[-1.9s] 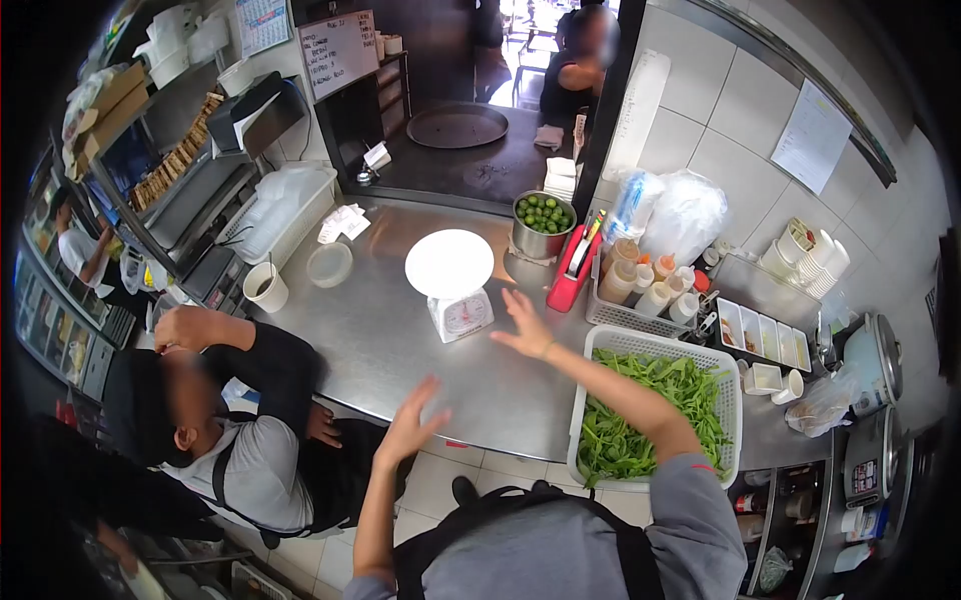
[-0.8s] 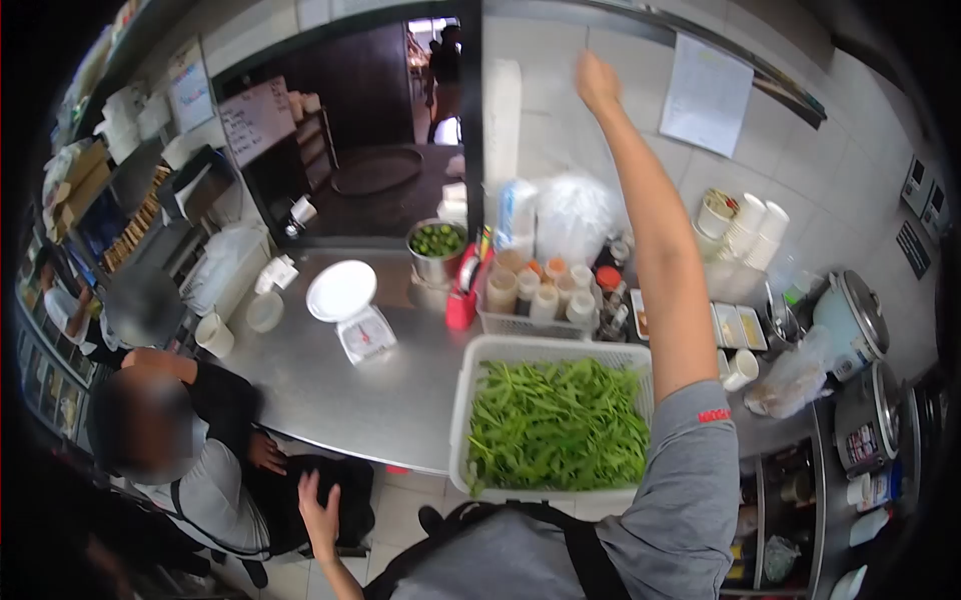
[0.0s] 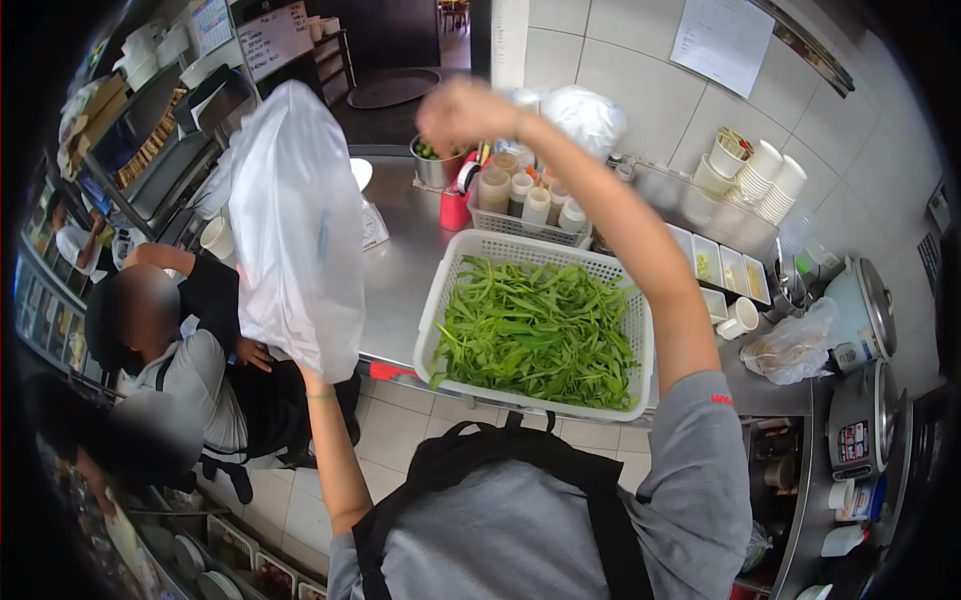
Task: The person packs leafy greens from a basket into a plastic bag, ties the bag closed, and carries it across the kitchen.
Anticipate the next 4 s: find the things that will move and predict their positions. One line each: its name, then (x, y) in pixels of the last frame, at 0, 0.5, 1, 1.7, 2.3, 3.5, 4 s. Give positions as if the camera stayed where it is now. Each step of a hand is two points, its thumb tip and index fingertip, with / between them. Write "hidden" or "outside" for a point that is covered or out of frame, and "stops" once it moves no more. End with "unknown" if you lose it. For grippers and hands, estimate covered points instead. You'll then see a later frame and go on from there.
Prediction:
clear plastic bag: (297, 232) (339, 323) (349, 319) (354, 311) (359, 308) (333, 307) (357, 231)
bunch of leafy greens: hidden (487, 330) (492, 322) (523, 232) (491, 305) (558, 210) (593, 206)
left hand: (329, 297)/(288, 277) (429, 332)/(392, 291) (426, 335)/(395, 291) (427, 337)/(403, 292) (428, 337)/(409, 294) (288, 247)/(304, 242) (338, 175)/(329, 172)
right hand: (432, 141)/(434, 142) (465, 321)/(472, 283) (487, 324)/(479, 286) (537, 221)/(541, 200) (486, 329)/(485, 264) (558, 220)/(561, 204) (603, 199)/(595, 199)

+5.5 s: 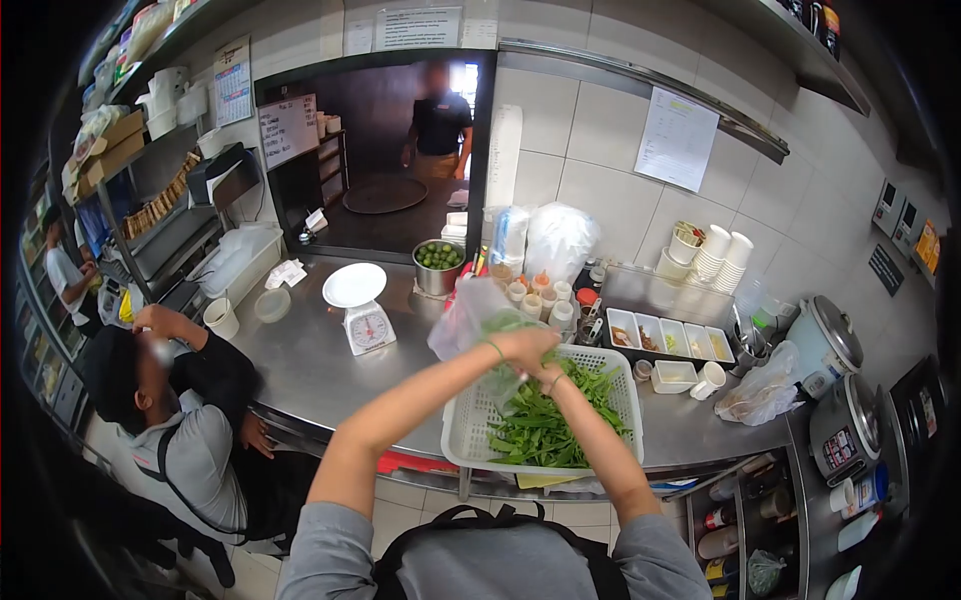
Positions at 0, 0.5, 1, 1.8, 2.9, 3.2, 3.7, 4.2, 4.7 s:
clear plastic bag: (480, 322) (541, 333) (534, 348) (374, 388) (340, 249) (327, 232) (371, 260) (374, 263) (368, 254)
bunch of leafy greens: (515, 348) hidden hidden (370, 407) (335, 270) (327, 253) (367, 271) (368, 272) (358, 266)
left hand: (528, 368)/(545, 349) (525, 384)/(522, 373) (518, 404)/(535, 392) (354, 367)/(362, 324) (325, 175)/(340, 164) (310, 160)/(324, 150) (396, 211)/(403, 205) (436, 235)/(445, 212) (472, 417)/(474, 376)

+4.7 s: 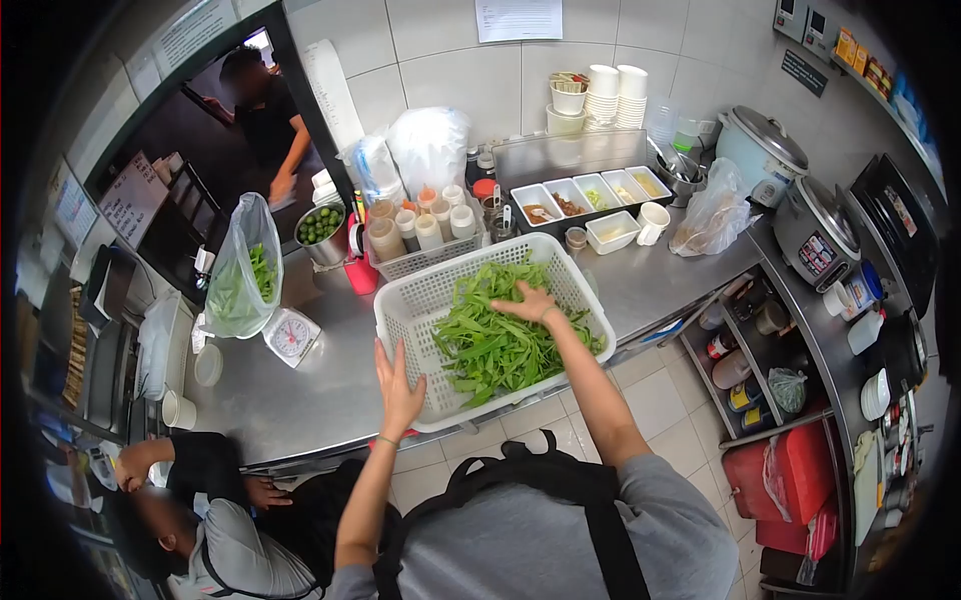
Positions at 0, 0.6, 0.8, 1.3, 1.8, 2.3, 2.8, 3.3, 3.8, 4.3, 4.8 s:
bunch of leafy greens: hidden hidden hidden hidden hidden hidden hidden (434, 313) (478, 296) (512, 300) (468, 316)
left hand: (418, 376)/(396, 337) (402, 383)/(388, 339) (401, 382)/(388, 341) (449, 315)/(417, 305) (452, 338)/(445, 321) (445, 303)/(434, 292) (426, 315)/(421, 301) (425, 299)/(411, 277) (445, 286)/(438, 259) (456, 346)/(447, 346) (439, 291)/(446, 291)
right hand: (497, 306)/(522, 277) (464, 352)/(453, 326) (498, 355)/(483, 337) (477, 266)/(495, 271) (460, 275)/(473, 278) (503, 238)/(494, 232) (497, 261)/(487, 252) (446, 264)/(451, 259) (486, 246)/(476, 246) (522, 257)/(528, 242) (460, 300)/(460, 280)

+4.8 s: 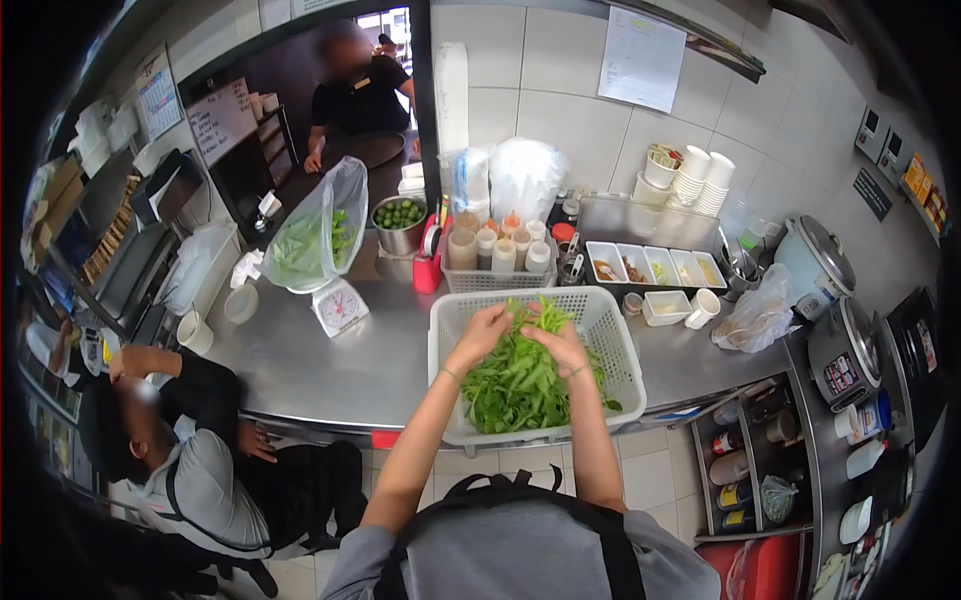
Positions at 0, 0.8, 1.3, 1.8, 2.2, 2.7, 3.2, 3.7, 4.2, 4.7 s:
clear plastic bag: (318, 229) (318, 229) (318, 229) (318, 229) (318, 229) (318, 229) (317, 222) (331, 265) (383, 329) (354, 338)
bunch of leafy greens: (311, 244) (311, 244) (311, 244) (311, 244) (311, 244) (311, 244) (314, 243) (327, 319) (380, 333) hidden
bunch of leafy greens: (527, 345) (573, 345) (575, 343) (531, 350) (542, 355) (545, 341) (572, 338) (557, 340) (532, 338) (415, 298)
left hand: (507, 314)/(511, 316) (519, 352)/(501, 352) (505, 333)/(492, 318) (508, 321)/(510, 300) (536, 331)/(539, 302) (426, 254)/(432, 224) (291, 208)/(284, 184) (291, 212)/(286, 181) (384, 365)/(354, 313) (390, 361)/(348, 315)
right hand: (527, 328)/(531, 310) (588, 314)/(597, 302) (588, 314)/(595, 299) (539, 318)/(546, 302) (532, 322)/(538, 302) (549, 300)/(552, 296) (583, 292)/(585, 289) (567, 289)/(560, 292) (525, 285)/(514, 289) (434, 240)/(431, 244)

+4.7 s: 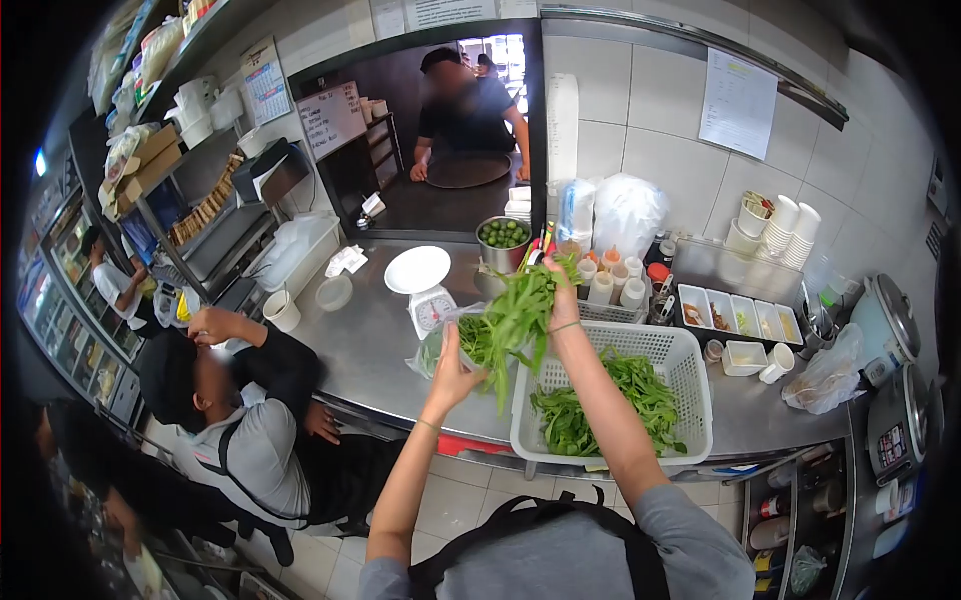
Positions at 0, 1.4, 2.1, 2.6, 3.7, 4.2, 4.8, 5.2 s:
clear plastic bag: (451, 343) (463, 379) (404, 244) (429, 251) stops
bunch of leafy greens: (518, 315) (468, 377) hidden hidden hidden hidden hidden hidden
bunch of leafy greens: hidden hidden hidden hidden hidden (587, 370) (645, 325) (612, 361)
left hand: (483, 371)/(451, 321) (462, 412)/(452, 358) (384, 203)/(362, 175) (452, 278)/(442, 234) (226, 540)/(224, 492) (366, 451)/(372, 442) (487, 430)/(483, 429) (504, 437)/(503, 429)
right hand: (543, 264)/(540, 267) (452, 402)/(437, 383) (597, 248)/(595, 221) (744, 382)/(740, 371) (596, 412)/(581, 377) (593, 372)/(583, 353) (658, 312)/(654, 280) (630, 363)/(617, 333)

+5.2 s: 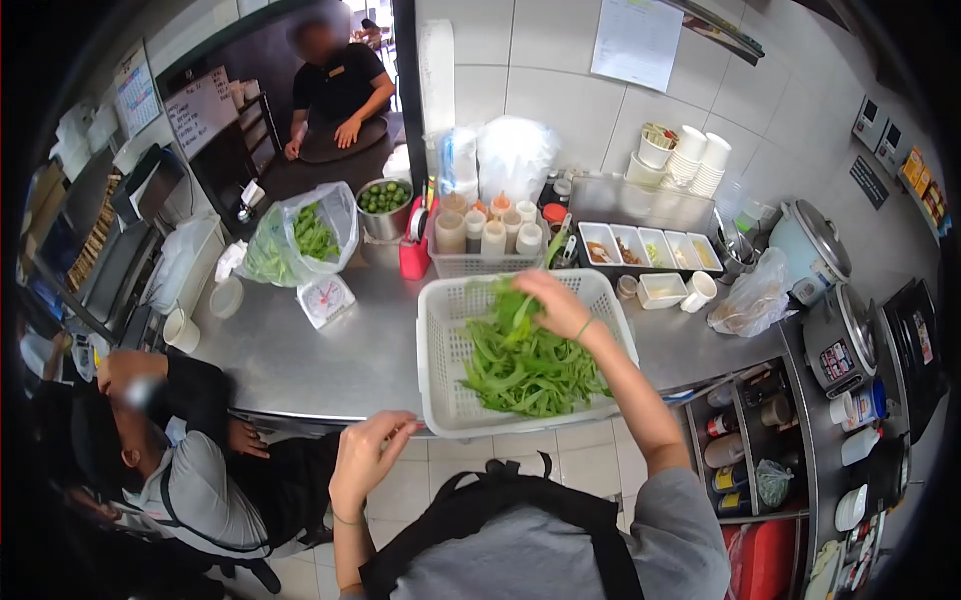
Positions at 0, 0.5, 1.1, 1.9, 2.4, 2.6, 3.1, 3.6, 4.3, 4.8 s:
clear plastic bag: (300, 235) (300, 235) (300, 235) (300, 235) (300, 235) (300, 235) (300, 235) (300, 235) (279, 214) (370, 286)
bunch of leafy greens: (515, 318) (527, 333) (529, 332) (553, 290) (531, 314) (520, 326) (521, 328) (566, 318) (582, 306) (578, 289)
left hand: (410, 429)/(407, 420) (443, 429)/(444, 416) (475, 433)/(480, 418) (460, 363)/(462, 338) (470, 311)/(508, 308) (488, 320)/(505, 318) (487, 321)/(520, 323) (451, 324)/(455, 304) (237, 189)/(230, 146) (329, 253)/(311, 190)
right hand: (536, 317)/(516, 287) (532, 330)/(538, 304) (535, 343)/(544, 311) (577, 282)/(567, 256) (544, 306)/(543, 286) (524, 331)/(528, 309) (514, 344)/(520, 321) (554, 320)/(563, 294) (576, 314)/(577, 295) (586, 289)/(580, 273)

